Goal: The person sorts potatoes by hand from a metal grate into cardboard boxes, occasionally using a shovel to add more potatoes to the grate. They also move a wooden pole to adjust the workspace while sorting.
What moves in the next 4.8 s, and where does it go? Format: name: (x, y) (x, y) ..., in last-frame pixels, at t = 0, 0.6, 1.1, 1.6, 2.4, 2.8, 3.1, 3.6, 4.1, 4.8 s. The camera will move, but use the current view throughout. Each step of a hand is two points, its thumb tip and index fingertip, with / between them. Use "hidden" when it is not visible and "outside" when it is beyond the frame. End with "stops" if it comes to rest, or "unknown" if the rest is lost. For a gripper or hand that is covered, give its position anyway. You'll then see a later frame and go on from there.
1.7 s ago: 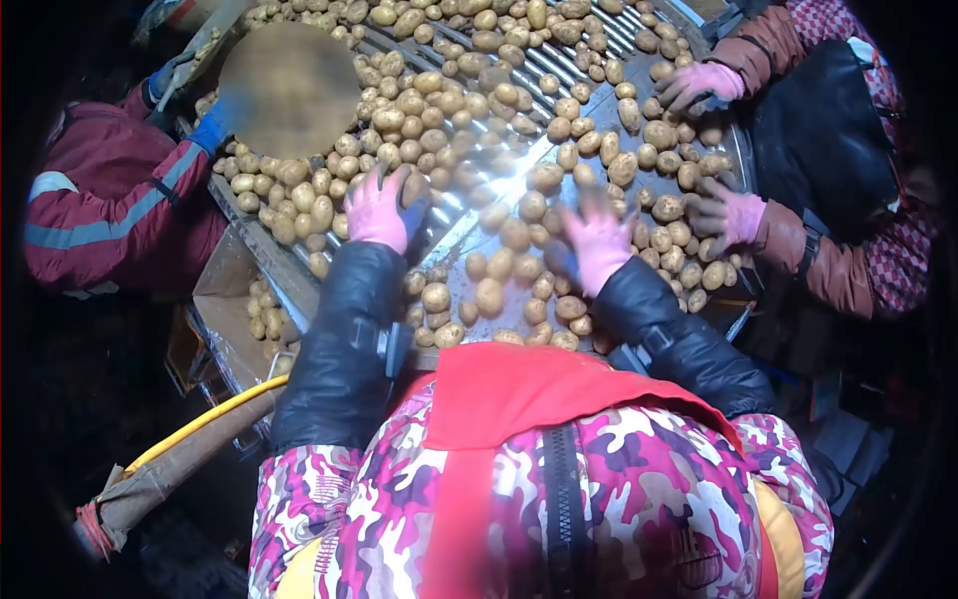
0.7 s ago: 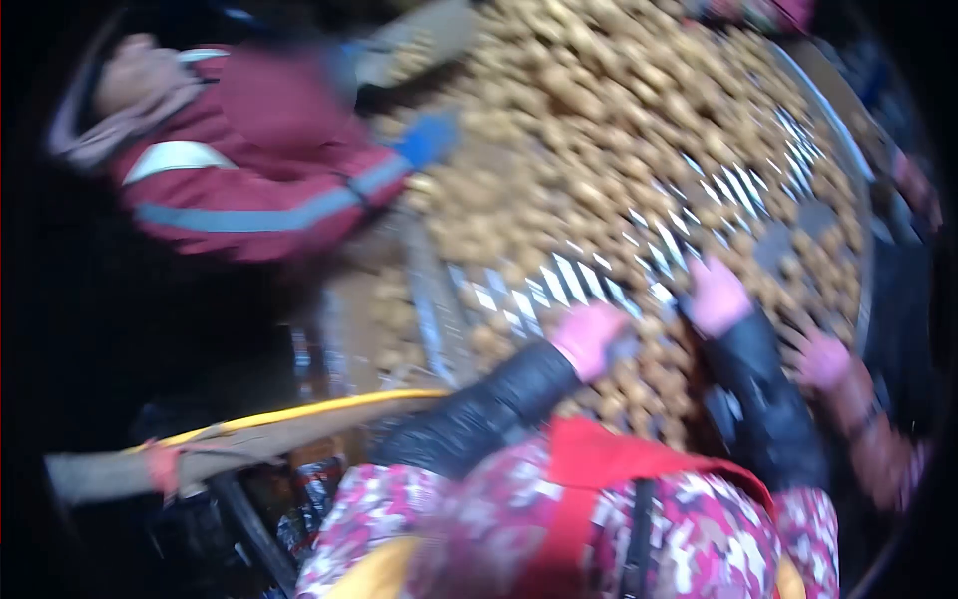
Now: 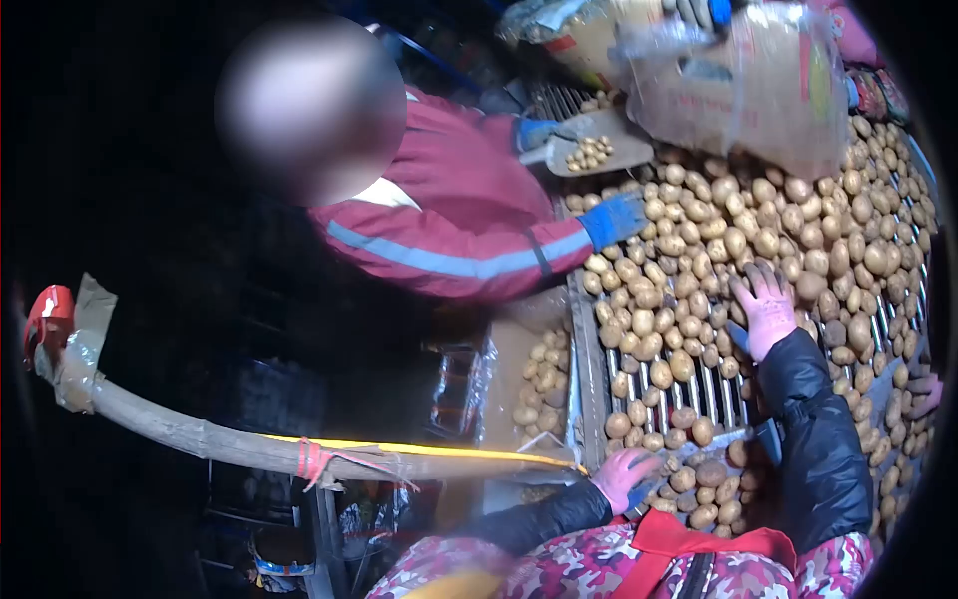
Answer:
handful of small potatoes: hidden hidden hidden (636, 465) (619, 469) (569, 499) (520, 496) hidden hidden hidden
round yellow potato: hidden hidden hidden hidden hidden (685, 402) (721, 447) (664, 460) (492, 480) hidden
left hand: (638, 485)/(660, 455) (653, 479)/(662, 455) (647, 481)/(658, 458) (639, 470)/(643, 446) (605, 448)/(639, 449) (558, 489)/(579, 482) (507, 490)/(523, 484) (584, 490)/(591, 464) (500, 489)/(493, 479) (696, 415)/(691, 369)
right hand: (733, 329)/(734, 282) (816, 480)/(835, 449) (776, 362)/(778, 348) (746, 420)/(744, 411) (680, 386)/(666, 360) (682, 411)/(691, 376) (706, 454)/(721, 425) (670, 447)/(656, 454) (673, 479)/(673, 463) (790, 476)/(811, 443)

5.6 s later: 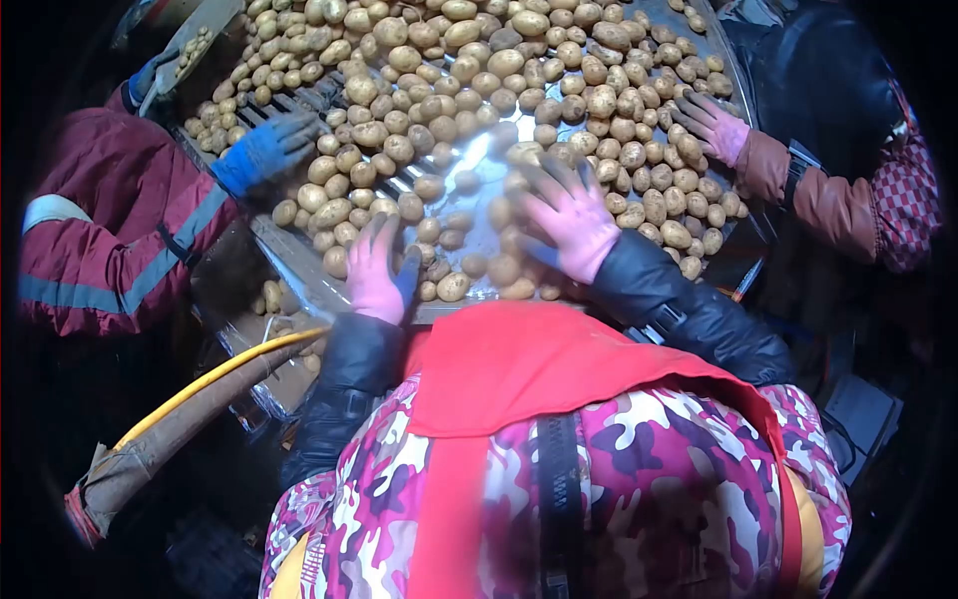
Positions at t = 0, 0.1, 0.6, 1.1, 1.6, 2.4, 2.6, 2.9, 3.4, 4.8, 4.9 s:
left hand: (412, 252)/(394, 216) (415, 255)/(397, 221) (430, 266)/(416, 235) (431, 255)/(417, 236) (423, 229)/(410, 228) (513, 255)/(512, 253) (463, 238)/(451, 213) (448, 243)/(432, 208) (443, 265)/(427, 220) (476, 198)/(481, 159) (445, 141)/(442, 108)
right hand: (528, 241)/(520, 194) (506, 231)/(496, 188) (490, 201)/(486, 187) (630, 169)/(623, 170) (687, 355)/(680, 351) (551, 278)/(541, 242) (662, 362)/(663, 354) (670, 281)/(681, 258) (680, 304)/(686, 311) (490, 171)/(476, 121) (517, 204)/(497, 154)

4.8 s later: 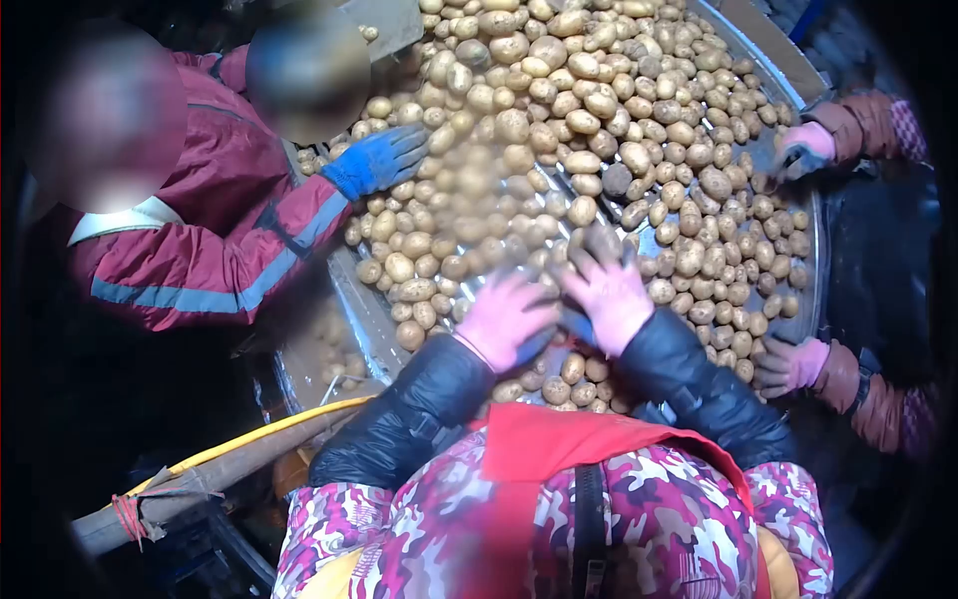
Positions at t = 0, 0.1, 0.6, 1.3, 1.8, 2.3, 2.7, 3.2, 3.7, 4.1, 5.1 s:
small yellow potato: hidden hidden hidden hidden hidden (439, 197) (433, 379) hidden hidden hidden hidden
pair of small potatoes: hidden hidden hidden hidden hidden hidden hidden hidden (542, 351) (465, 409) hidden
left hand: (545, 331)/(560, 300) (534, 274)/(539, 244) (522, 244)/(516, 202) (454, 200)/(444, 183) (457, 207)/(459, 185) (449, 204)/(440, 180) (439, 391)/(438, 362) (246, 381)/(244, 375) (409, 442)/(428, 424) (441, 383)/(475, 378) (493, 300)/(471, 255)
right hand: (564, 308)/(564, 259) (578, 343)/(574, 296) (553, 179)/(554, 171) (545, 160)/(547, 159) (527, 149)/(528, 139) (483, 177)/(488, 174) (532, 196)/(541, 186) (604, 283)/(587, 291) (563, 292)/(518, 315) (501, 393)/(496, 377) (634, 282)/(639, 240)

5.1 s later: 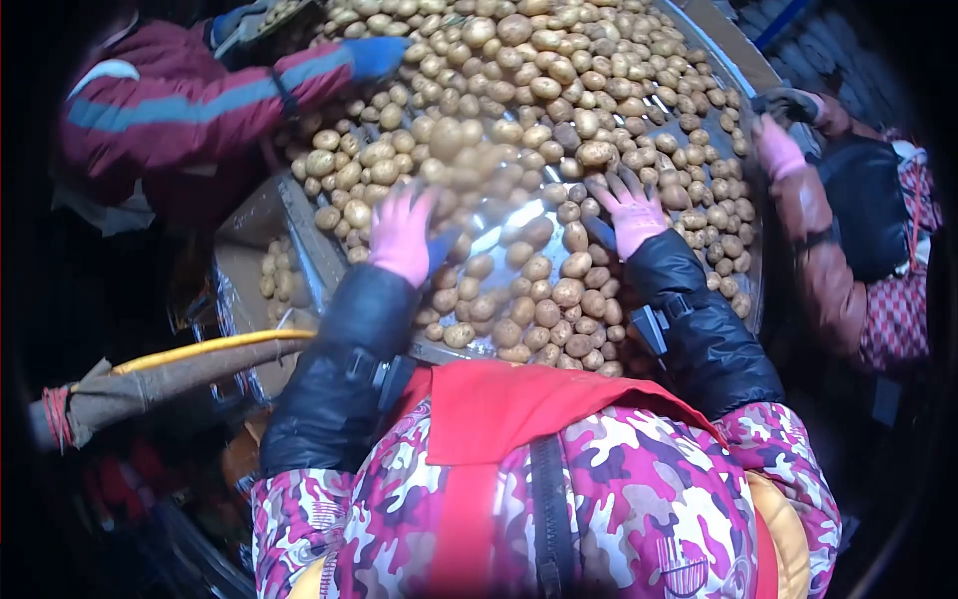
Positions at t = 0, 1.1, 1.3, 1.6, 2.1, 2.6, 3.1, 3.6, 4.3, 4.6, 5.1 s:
large round yellow potato: hidden (454, 136) (453, 140) (434, 187) (358, 371) (345, 398) (333, 415) (277, 453) hidden hidden hidden
left hand: (453, 230)/(434, 184) (460, 158)/(453, 115) (457, 157)/(454, 116) (407, 188)/(429, 162) (337, 353)/(348, 329) (324, 400)/(330, 382) (297, 423)/(310, 400) (270, 452)/(277, 439) (506, 260)/(534, 285) (526, 318)/(537, 312) (518, 273)/(542, 275)
right hand: (589, 221)/(593, 184) (594, 162)/(596, 143) (559, 148)/(554, 122) (549, 144)/(560, 133) (554, 160)/(573, 150) (567, 171)/(576, 151) (568, 172)/(574, 158) (577, 172)/(578, 155) (507, 324)/(518, 257) (496, 330)/(516, 288) (512, 277)/(502, 274)

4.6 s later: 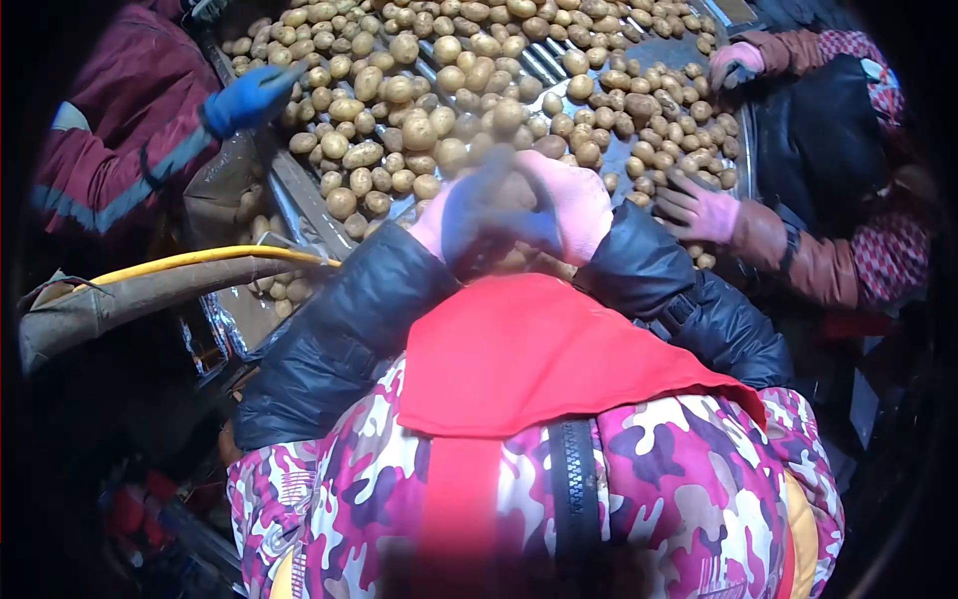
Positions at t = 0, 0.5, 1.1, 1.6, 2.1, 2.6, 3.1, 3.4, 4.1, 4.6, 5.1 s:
large brown potato: (512, 195) (512, 189) (507, 195) (497, 158) (427, 161) (163, 315) hidden hidden hidden hidden hidden
round tan potato: hidden hidden hidden hidden hidden hidden hidden hidden (391, 253) (156, 326) (249, 327)
left hand: (523, 205)/(535, 201) (512, 143)/(538, 154) (494, 136)/(521, 170) (467, 124)/(521, 167) (414, 162)/(449, 183) (160, 330)/(167, 310) (397, 234)/(386, 212) (430, 149)/(420, 113) (378, 188)/(420, 203) (145, 321)/(152, 307) (231, 323)/(246, 308)
right hand: (489, 217)/(508, 176) (504, 151)/(492, 156) (492, 155)/(503, 159) (534, 94)/(507, 152) (432, 179)/(418, 129) (510, 143)/(499, 140) (541, 185)/(542, 160) (539, 159)/(536, 133) (416, 206)/(399, 168) (447, 211)/(438, 195) (495, 206)/(483, 184)

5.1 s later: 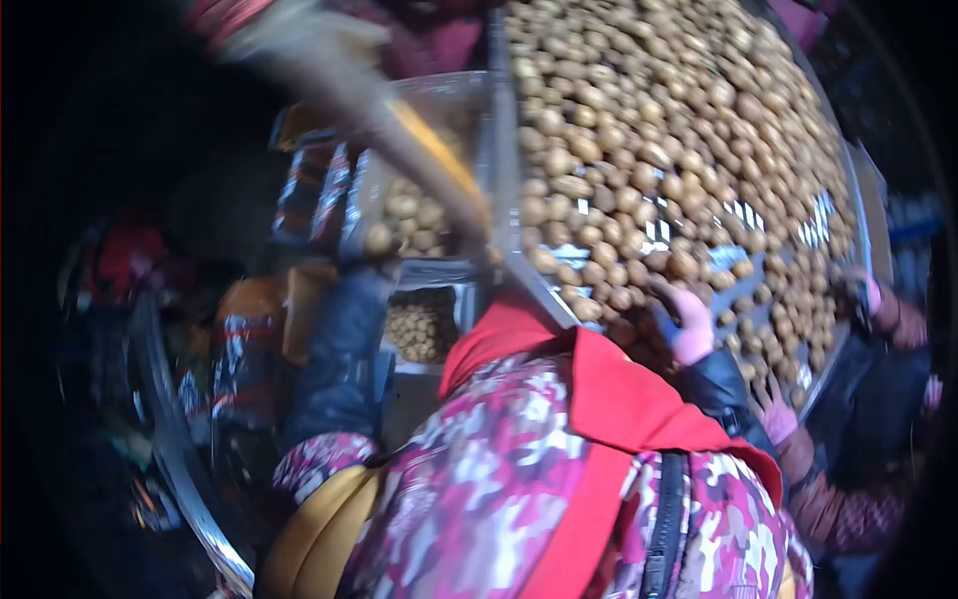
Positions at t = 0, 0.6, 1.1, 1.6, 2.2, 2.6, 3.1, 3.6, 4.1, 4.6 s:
left hand: (368, 224)/(389, 223) (645, 208)/(645, 176) (678, 215)/(683, 192) (690, 234)/(694, 201) (684, 175)/(684, 167) (620, 106)/(627, 99) (607, 116)/(612, 89) (661, 129)/(658, 118) (666, 136)/(662, 126) (645, 95)/(650, 109)
right hand: (652, 308)/(654, 286) (723, 300)/(741, 277) (722, 281)/(737, 255) (720, 268)/(736, 247) (729, 258)/(744, 239) stops

